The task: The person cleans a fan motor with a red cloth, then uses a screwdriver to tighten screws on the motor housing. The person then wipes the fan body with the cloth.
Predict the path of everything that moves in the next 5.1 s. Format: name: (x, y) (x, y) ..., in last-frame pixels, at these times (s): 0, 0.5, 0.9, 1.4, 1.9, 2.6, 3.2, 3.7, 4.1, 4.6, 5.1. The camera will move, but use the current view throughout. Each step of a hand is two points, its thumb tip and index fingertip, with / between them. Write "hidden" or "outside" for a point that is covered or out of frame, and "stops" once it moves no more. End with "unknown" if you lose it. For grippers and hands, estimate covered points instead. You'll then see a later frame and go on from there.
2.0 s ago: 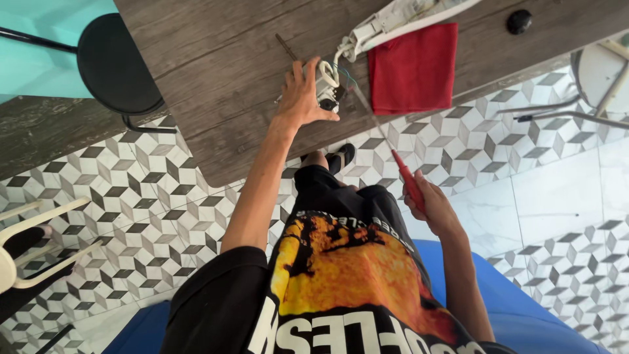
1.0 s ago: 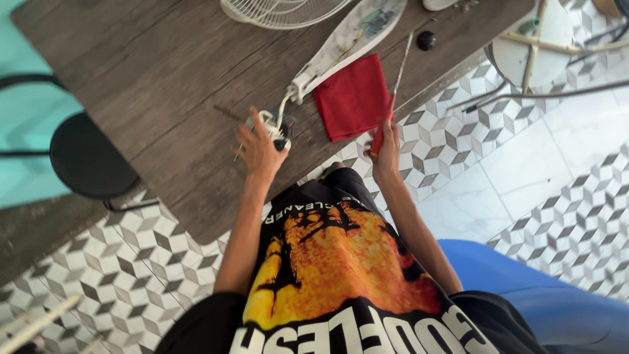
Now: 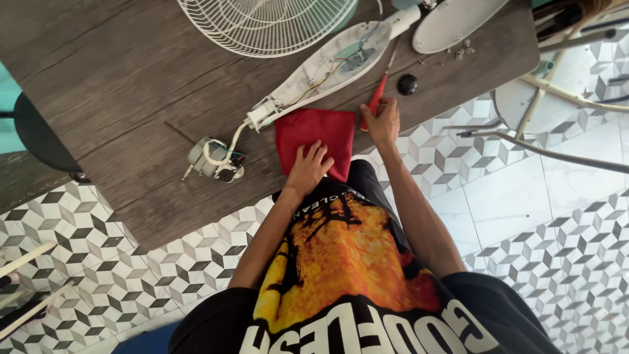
red-handled screwdriver: (384, 79) (373, 72) stops
red cloth: (314, 138) (338, 134) (341, 132) (373, 126) (371, 130) (399, 117) (329, 95) (379, 19) (292, 110) (378, 15) (357, 39)
white fan body with control panel: (329, 67) (329, 67) (329, 67) (329, 67) (316, 78) (326, 68) (329, 52) (322, 52) (334, 60) (315, 57) (315, 67)
left hand: (323, 165)/(330, 153) (322, 122)/(322, 108) (328, 114)/(326, 98) (311, 108)/(297, 74) (289, 123)/(270, 89) (285, 78)/(277, 108) (285, 71)/(286, 78) (278, 66)/(289, 88) (278, 72)/(285, 94) (274, 69)/(286, 83) (291, 92)/(287, 78)
right hand: (364, 107)/(383, 101) (368, 114)/(356, 106) (348, 115)/(358, 101) (378, 126)/(402, 108) (378, 130)/(398, 110) (411, 120)/(428, 102) (332, 107)/(341, 77) outside (273, 131)/(283, 111) (365, 18)/(394, 5) (352, 39)/(369, 26)

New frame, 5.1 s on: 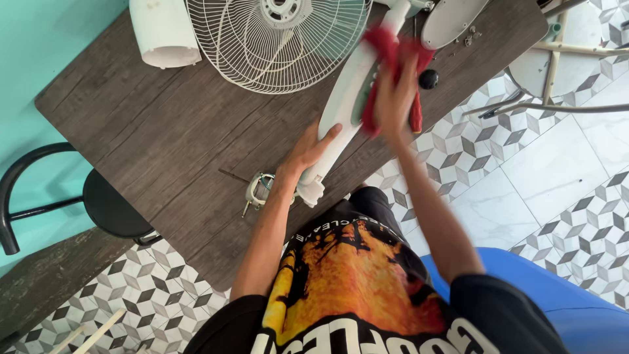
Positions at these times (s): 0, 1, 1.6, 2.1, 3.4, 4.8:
red cloth: (389, 64) (409, 33) (362, 112) (367, 98) (372, 130) (346, 109)
white fan body with control panel: (350, 96) (358, 91) (350, 84) (338, 78) (351, 95) (319, 94)
left hand: (338, 126)/(328, 114) (346, 136)/(331, 101) (338, 124)/(326, 94) (321, 118)/(319, 113) (338, 126)/(327, 97) (312, 121)/(318, 115)
right hand: (388, 66)/(401, 51) (412, 27)/(419, 14) (369, 121)/(376, 100) (362, 111)/(374, 92) (371, 137)/(390, 120) (349, 99)/(359, 82)

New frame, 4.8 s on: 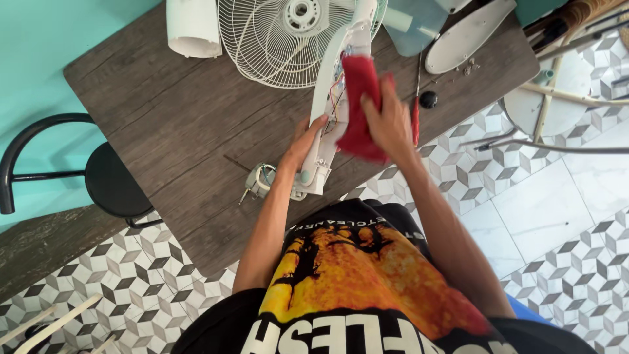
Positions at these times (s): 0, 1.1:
left hand: (324, 116)/(330, 114) (319, 119)/(319, 104)
right hand: (365, 96)/(375, 84) (355, 74)/(361, 69)

